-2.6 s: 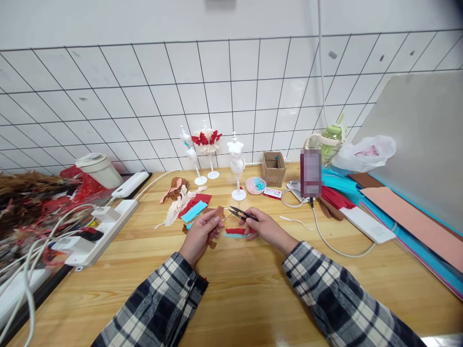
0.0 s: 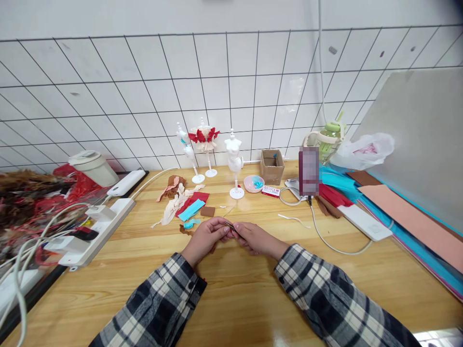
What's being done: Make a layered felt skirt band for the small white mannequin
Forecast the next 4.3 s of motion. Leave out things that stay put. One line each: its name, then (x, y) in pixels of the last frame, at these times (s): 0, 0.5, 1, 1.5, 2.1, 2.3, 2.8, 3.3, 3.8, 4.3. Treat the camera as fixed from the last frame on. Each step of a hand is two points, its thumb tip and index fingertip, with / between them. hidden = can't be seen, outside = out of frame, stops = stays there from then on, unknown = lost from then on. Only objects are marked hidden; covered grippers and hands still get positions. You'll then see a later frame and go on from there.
black thread snips: (233, 228) (235, 231) (235, 229) (243, 218) (266, 213) (274, 211) stops
brown felt strip: (227, 228) (227, 230) (228, 229) hidden hidden hidden (224, 212) (231, 222) (237, 230) (239, 227)
ragged brown felt scrap: (213, 249) (212, 246) (213, 246) (213, 242) (183, 234) stops
left hand: (231, 229)/(231, 227) (229, 225)/(228, 224) (229, 226)/(227, 225) (225, 223)/(224, 222) (184, 205)/(168, 191) (206, 215)/(188, 193) (244, 243)/(238, 213) (219, 226)/(221, 204) (229, 228)/(227, 229) (226, 226)/(229, 216)
right hand: (233, 221)/(236, 237) (234, 221)/(237, 237) (234, 221)/(237, 236) (244, 212)/(244, 223) (262, 210)/(257, 202) (246, 216)/(241, 217) (239, 217)/(236, 214) (241, 235)/(242, 233) (250, 227)/(249, 224) (252, 226)/(256, 224)

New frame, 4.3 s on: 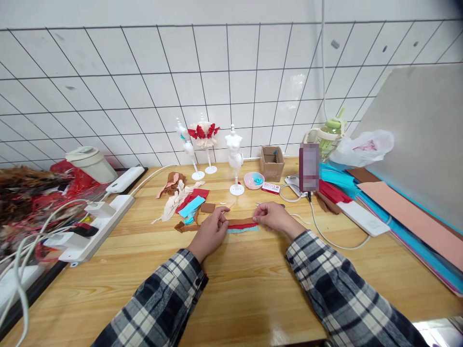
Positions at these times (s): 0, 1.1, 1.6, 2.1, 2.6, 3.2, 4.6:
thin white tape strip: (300, 218) (300, 218) (291, 215) (284, 212) (282, 210) (261, 201) (237, 222)
left hand: (226, 222)/(229, 213) (225, 223)/(226, 209) (220, 218)/(221, 207) (235, 231)/(239, 227) (237, 243)/(234, 226) (246, 253)/(246, 233) (237, 245)/(239, 232)
right hand: (252, 222)/(255, 220) (253, 222)/(257, 215) (270, 204)/(273, 205) (286, 204)/(292, 211) (282, 211)/(287, 215) (266, 203)/(268, 211) (241, 223)/(247, 228)

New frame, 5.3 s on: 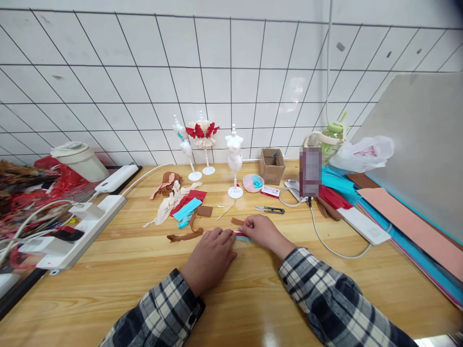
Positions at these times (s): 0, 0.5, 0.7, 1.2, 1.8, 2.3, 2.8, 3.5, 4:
thin white tape strip: (238, 232) (238, 233) (239, 233) (245, 232) (247, 234) (249, 234) (252, 235) stops
left hand: (235, 253)/(238, 238) (244, 257)/(244, 237) (244, 256)/(244, 237) (242, 253)/(242, 244) (242, 255)/(243, 242) (243, 255)/(249, 234) (249, 259)/(251, 238) stops
right hand: (240, 229)/(246, 234) (241, 230)/(245, 234) (241, 230)/(245, 234) (249, 230)/(251, 227) (255, 234)/(258, 230) (256, 235)/(261, 233) (260, 234)/(265, 229) (264, 235)/(268, 230) (265, 229)/(272, 228)

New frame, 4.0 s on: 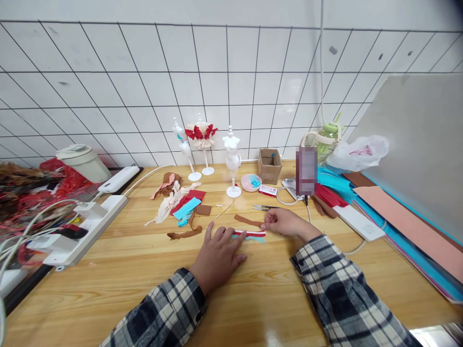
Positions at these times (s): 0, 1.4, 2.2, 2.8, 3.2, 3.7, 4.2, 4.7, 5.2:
black thread snips: (265, 207) (265, 207) (265, 207) (265, 207) (265, 207) (259, 208) (248, 213) (232, 226) (230, 225)
red and blue felt band: (250, 236) (250, 236) (233, 244) (231, 242) (230, 240) (227, 235) stops
thin white tape strip: (250, 232) (248, 233) (233, 241) hidden hidden hidden hidden hidden hidden
left hand: (247, 255)/(248, 234) (236, 239)/(239, 232) (237, 243)/(237, 227) (236, 245)/(231, 235) (232, 241)/(232, 242) (228, 231)/(228, 234) stops
right hand: (262, 227)/(269, 226) (257, 215)/(255, 211) (238, 247)/(236, 239) (238, 242)/(232, 226) (236, 242)/(230, 228) (263, 212)/(260, 207) (246, 215)/(242, 210) (234, 225)/(236, 235) (231, 228)/(235, 235)

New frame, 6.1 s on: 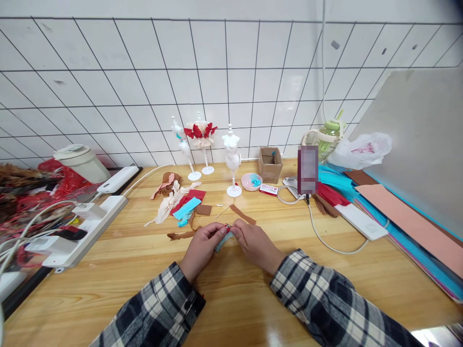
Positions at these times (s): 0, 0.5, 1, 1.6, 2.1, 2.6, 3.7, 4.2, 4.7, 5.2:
black thread snips: (231, 227) (245, 215) (272, 217) stops
red and blue felt band: (224, 238) (223, 236) (230, 236) (235, 227) (240, 231) (239, 227) (236, 235) (235, 240) (232, 235) (231, 236)
thin white tape strip: hidden hidden hidden (233, 224) (240, 227) (239, 223) (236, 231) (233, 235) hidden hidden
left hand: (230, 229)/(230, 236) (228, 227)/(227, 232) (229, 229)/(225, 225) (231, 233)/(229, 225) (229, 231)/(226, 219) (232, 237)/(234, 239) (230, 235)/(230, 243) (229, 233)/(230, 240) (231, 231)/(233, 235) (231, 235)/(233, 237)
right hand: (232, 228)/(236, 236) (244, 217)/(247, 220) (235, 223)/(233, 225) (245, 216)/(246, 204) (248, 221)/(246, 204) (252, 214)/(252, 199) (243, 223)/(239, 212) (234, 236)/(235, 236) (234, 232)/(232, 232) (234, 234)/(231, 234)

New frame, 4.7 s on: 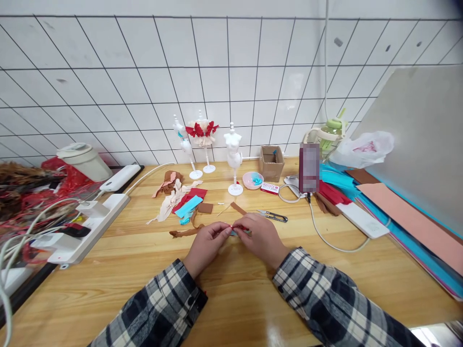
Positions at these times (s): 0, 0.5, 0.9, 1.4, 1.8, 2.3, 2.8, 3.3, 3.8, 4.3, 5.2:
right hand: (235, 230)/(234, 230) (236, 231)/(233, 232) (236, 233)/(236, 234) (236, 229)/(235, 230) (234, 231)/(232, 231) (235, 229)/(233, 230) (234, 230)/(232, 230) (235, 229)/(232, 229) (234, 232)/(232, 233) (237, 233)/(233, 235) (241, 222)/(242, 223)

